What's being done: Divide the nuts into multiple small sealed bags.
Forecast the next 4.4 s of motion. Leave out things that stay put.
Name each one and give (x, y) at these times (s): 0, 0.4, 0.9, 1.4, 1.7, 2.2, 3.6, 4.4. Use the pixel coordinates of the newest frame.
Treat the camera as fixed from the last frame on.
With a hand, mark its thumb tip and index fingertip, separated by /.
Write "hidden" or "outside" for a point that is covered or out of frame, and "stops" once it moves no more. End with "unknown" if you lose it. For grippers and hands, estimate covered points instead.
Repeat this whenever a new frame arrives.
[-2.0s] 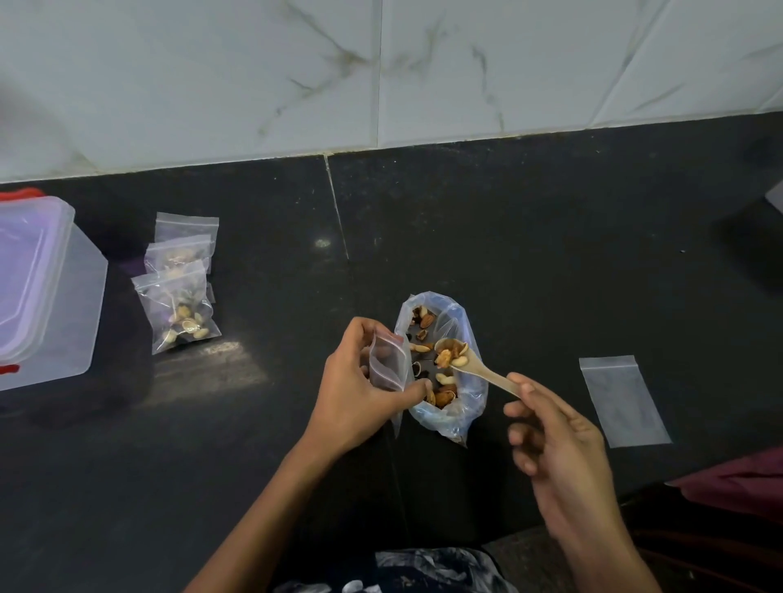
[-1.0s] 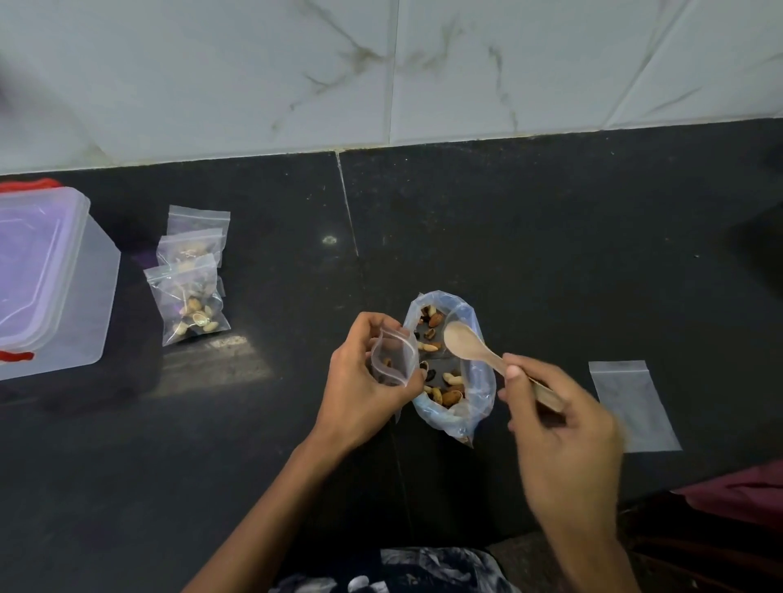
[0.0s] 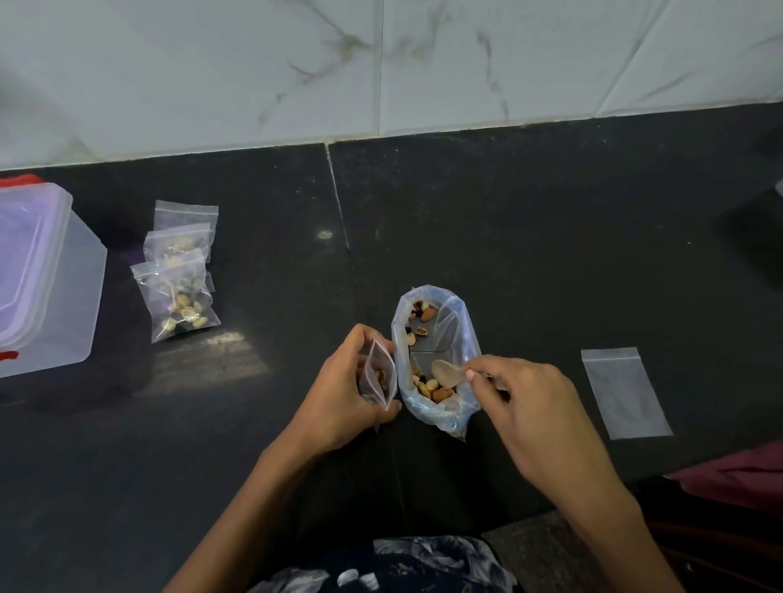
wooden spoon: (467, 374) (463, 381) (457, 385) (473, 383) (483, 374) (430, 374) (465, 372) (465, 372)
small clear zip bag: (377, 378) (381, 380) (382, 382) (372, 374) (376, 371) (380, 368) (368, 363) (336, 366)
left hand: (405, 400)/(395, 348) (419, 394)/(397, 354) (419, 397)/(396, 361) (418, 394)/(386, 348) (413, 381)/(388, 345) (418, 376)/(395, 335) (408, 375)/(374, 321) (324, 319)/(313, 299)
right hand: (470, 368)/(456, 373) (473, 362)/(454, 372) (474, 386)/(457, 382) (499, 394)/(482, 383) (515, 385)/(492, 372) (439, 413)/(422, 377) (496, 340)/(530, 322) (349, 335)/(327, 326)

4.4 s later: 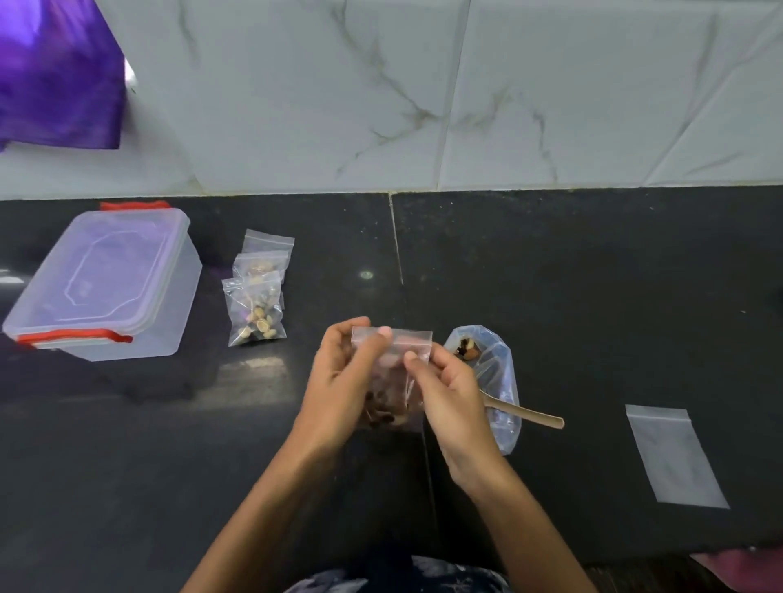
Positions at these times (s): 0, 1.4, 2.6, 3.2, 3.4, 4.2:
small clear zip bag: (391, 379) (347, 406) (265, 339) (246, 327) stops
left hand: (388, 335)/(378, 319) (327, 370)/(351, 382) (233, 338)/(242, 345) (219, 328)/(218, 333) (216, 327)/(218, 333) (294, 391)/(284, 378)
right hand: (405, 353)/(387, 343) (369, 361)/(359, 369) (280, 343)/(286, 338) (270, 323)/(277, 329) (270, 325)/(277, 331) (329, 415)/(342, 425)

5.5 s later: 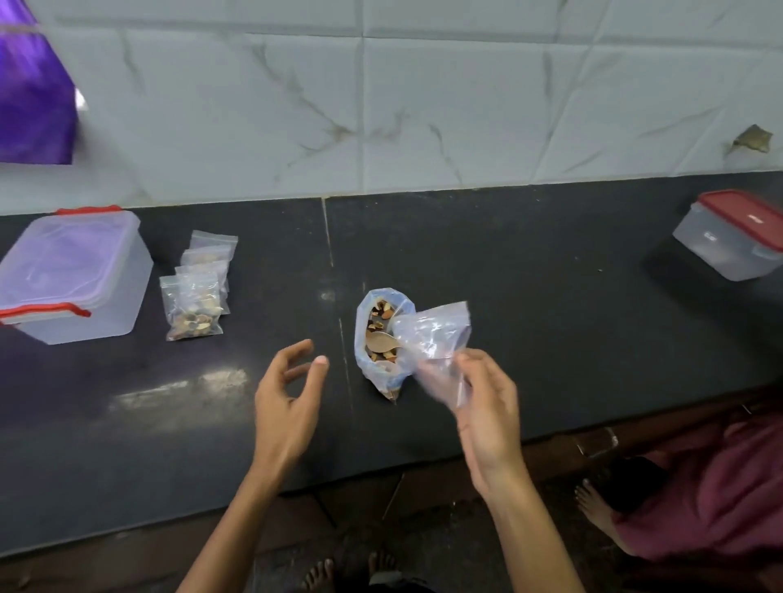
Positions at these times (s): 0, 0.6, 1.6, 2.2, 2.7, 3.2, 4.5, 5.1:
small clear zip bag: (437, 350) (292, 410) (261, 313) (263, 305) (275, 312) (290, 334) (284, 322) (288, 322)
left hand: (324, 355)/(318, 341) (303, 376)/(311, 391) (278, 331)/(290, 331) (296, 313)/(296, 319) (306, 320)/(306, 333) (299, 314)/(287, 342) (325, 348)/(323, 311) (328, 353)/(323, 317)
right hand: (454, 356)/(439, 362) (318, 369)/(310, 368) (271, 350)/(274, 334) (292, 325)/(287, 316) (306, 321)/(303, 319) (305, 339)/(310, 328) (316, 331)/(301, 332) (321, 332)/(311, 334)

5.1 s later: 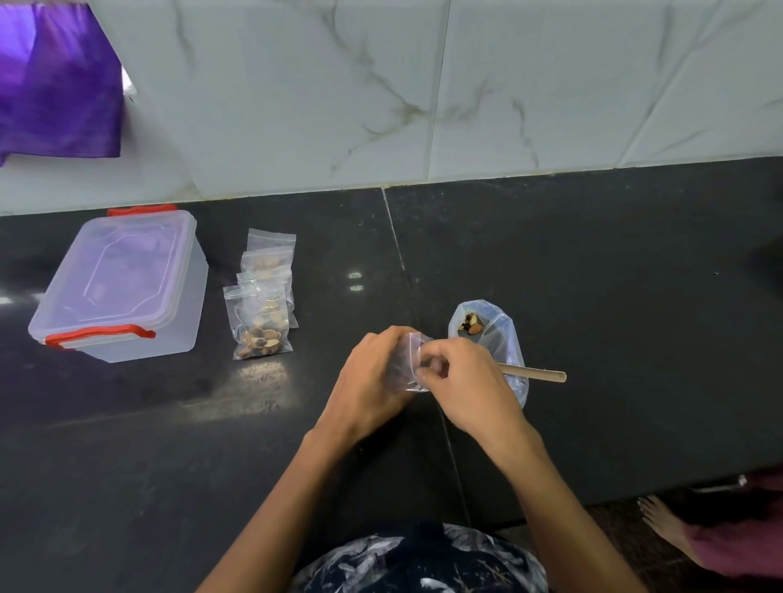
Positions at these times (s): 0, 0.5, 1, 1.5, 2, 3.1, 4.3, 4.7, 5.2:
wooden spoon: (514, 370) (514, 370) (514, 370) (508, 360) (507, 354) (520, 381) (548, 348) (497, 353) (538, 340)
small clear zip bag: (407, 363) (406, 361) (406, 359) (433, 373) (448, 389) (459, 400) (449, 373) (443, 365) (437, 363)
left hand: (426, 383)/(424, 343) (439, 378)/(418, 328) (442, 366)/(419, 338) (472, 389)/(440, 345) (479, 414)/(453, 360) (488, 420)/(460, 379) (478, 378)/(457, 354) (476, 373)/(458, 347) (474, 375)/(446, 345)
right hand: (421, 361)/(410, 363) (409, 360)/(396, 340) (443, 316)/(439, 317) (516, 354)/(515, 351) (502, 335)/(501, 342) (528, 372)/(519, 378) (576, 349)/(560, 353) (506, 359)/(492, 353) (543, 346)/(539, 338)

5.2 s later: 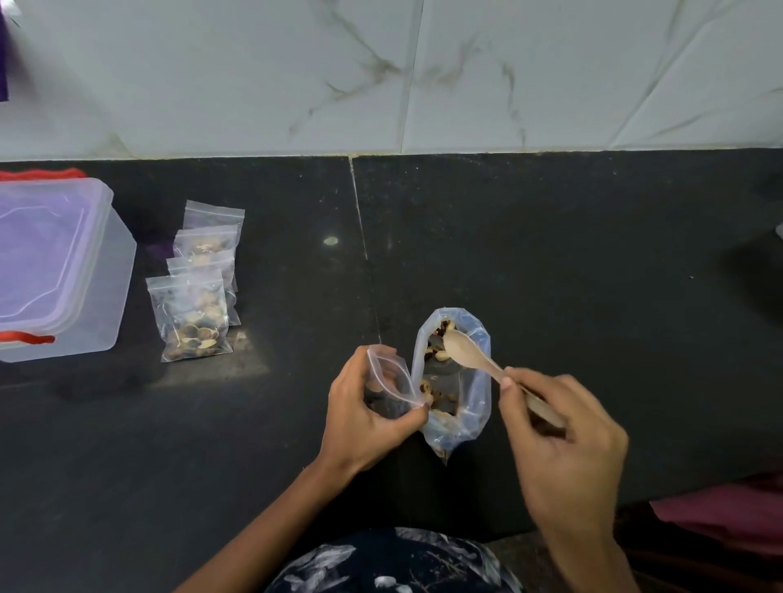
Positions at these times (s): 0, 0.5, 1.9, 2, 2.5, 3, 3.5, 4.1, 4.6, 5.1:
wooden spoon: (499, 374) (457, 367) (503, 379) (497, 385) (447, 385) (479, 399) (465, 407) (460, 394) (467, 411) (458, 419)
small clear zip bag: (390, 381) (408, 372) (403, 374) (404, 375) (402, 373) (393, 406) (401, 412) (407, 415) (406, 418) (408, 435)
left hand: (430, 397)/(401, 363) (445, 390)/(426, 352) (445, 385)/(422, 354) (447, 386)/(424, 350) (445, 383)/(418, 346) (428, 433)/(412, 381) (433, 443)/(416, 395) (434, 441)/(418, 399) (438, 443)/(421, 395) (443, 460)/(415, 418)
right hand: (505, 381)/(501, 370) (457, 377)/(449, 364) (523, 385)/(510, 371) (509, 387)/(499, 374) (458, 414)/(449, 380) (475, 389)/(469, 396) (475, 396)/(466, 403) (464, 390)/(456, 388) (468, 408)/(456, 411) (463, 411)/(459, 424)

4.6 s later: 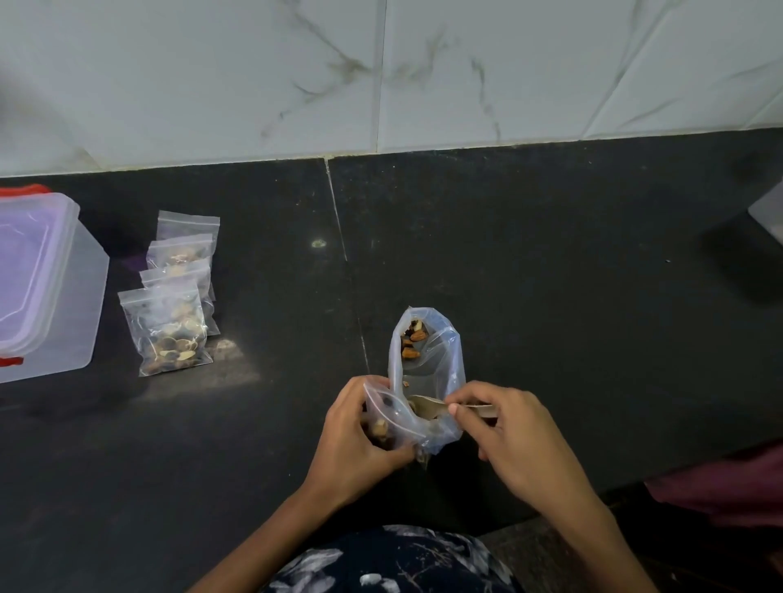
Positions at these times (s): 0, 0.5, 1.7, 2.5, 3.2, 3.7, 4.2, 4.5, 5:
wooden spoon: (449, 407) (440, 416) (453, 407) (430, 405) (471, 381) (450, 386) (443, 391) (451, 396) (454, 397)
small clear zip bag: (389, 418) (393, 435) (391, 419) (381, 397) (376, 397) (384, 412) (391, 422) stops
left hand: (422, 441)/(403, 395) (428, 458)/(398, 418) (439, 436)/(387, 376) (411, 408)/(380, 344) (409, 406)/(375, 344) (419, 429)/(381, 388) (421, 438)/(385, 400) (426, 442)/(384, 408) (424, 444)/(384, 405)
right hand: (449, 404)/(438, 408) (445, 407)/(442, 421) (468, 411)/(455, 408) (435, 429)/(422, 413) (480, 399)/(471, 379) (443, 383)/(443, 391) (442, 377)/(436, 385) (457, 385)/(448, 396) (465, 393)/(455, 395)

